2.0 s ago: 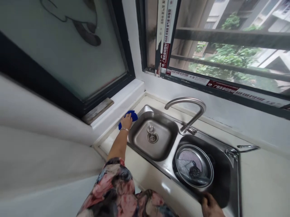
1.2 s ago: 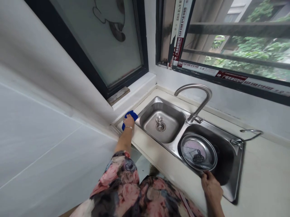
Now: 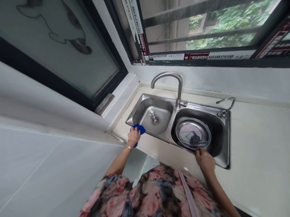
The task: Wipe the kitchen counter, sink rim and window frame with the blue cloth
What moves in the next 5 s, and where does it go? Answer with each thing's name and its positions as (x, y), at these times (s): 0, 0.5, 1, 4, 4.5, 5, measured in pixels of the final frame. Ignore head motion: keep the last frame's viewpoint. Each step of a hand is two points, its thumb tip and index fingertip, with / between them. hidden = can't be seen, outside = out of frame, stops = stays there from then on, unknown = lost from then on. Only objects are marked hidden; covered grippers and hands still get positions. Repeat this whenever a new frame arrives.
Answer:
blue cloth: (138, 131) (134, 125) (135, 116) hidden hidden hidden
left hand: (139, 130)/(136, 127) (143, 125)/(140, 123) (142, 117)/(143, 118) unknown
right hand: (198, 150)/(197, 150) (200, 152)/(199, 151) (202, 155)/(202, 154) (204, 157)/(204, 157) stops

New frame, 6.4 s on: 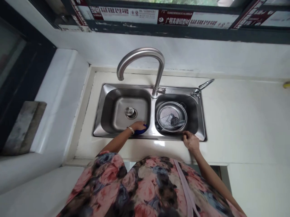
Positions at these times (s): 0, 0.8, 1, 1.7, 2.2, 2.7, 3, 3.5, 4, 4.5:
blue cloth: (141, 130) (149, 128) (151, 121) (153, 99) (150, 97) (144, 92) (144, 93) (148, 100) (149, 108) (155, 97)
left hand: (145, 128)/(145, 126) (155, 134)/(158, 132) (158, 123)/(160, 121) (156, 99)/(155, 96) (151, 100)/(148, 96) (149, 91)/(150, 88) (150, 93)/(150, 89) (153, 104)/(155, 100) (152, 112)/(154, 108) (158, 96)/(150, 87)

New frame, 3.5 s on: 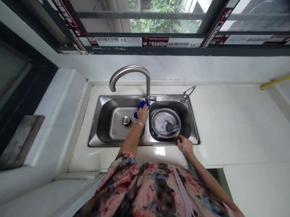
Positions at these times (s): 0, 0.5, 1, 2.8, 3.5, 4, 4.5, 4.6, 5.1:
blue cloth: (142, 108) (144, 116) (149, 105) (139, 138) (156, 147) (161, 140) (191, 148) (205, 151) (215, 136)
left hand: (147, 111)/(149, 108) (146, 119)/(148, 116) (151, 105)/(143, 96) (142, 135)/(141, 133) (162, 143)/(162, 137) (163, 138)/(160, 133) unknown
right hand: (179, 139)/(177, 138) (178, 138)/(176, 137) (178, 139)/(176, 138) (179, 138)/(177, 137) (178, 137)/(176, 136) (178, 135)/(175, 133) (198, 144)/(195, 147) (213, 146)/(209, 146) (208, 139)/(215, 133)

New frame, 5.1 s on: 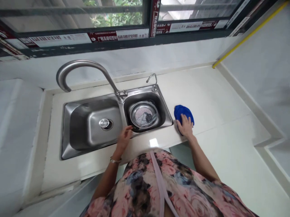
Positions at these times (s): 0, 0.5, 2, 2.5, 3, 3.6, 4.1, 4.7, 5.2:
blue cloth: (184, 115) (174, 103) (170, 115) (168, 112) (167, 109) (167, 108) (166, 124) (169, 114) (170, 115)
left hand: (130, 132)/(132, 129) (110, 151)/(108, 147) stops
right hand: (178, 120)/(184, 113) (171, 105)/(174, 100) (163, 120)/(163, 119) unknown

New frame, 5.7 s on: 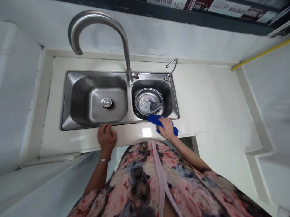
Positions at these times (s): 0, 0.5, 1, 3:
blue cloth: (160, 124) (134, 127) (185, 122) (101, 136)
left hand: (112, 130)/(111, 126) (112, 130)/(112, 125) (112, 130)/(111, 125) outside
right hand: (159, 126)/(156, 120) (133, 137)/(126, 130) (185, 131)/(183, 123) (104, 145)/(92, 144)

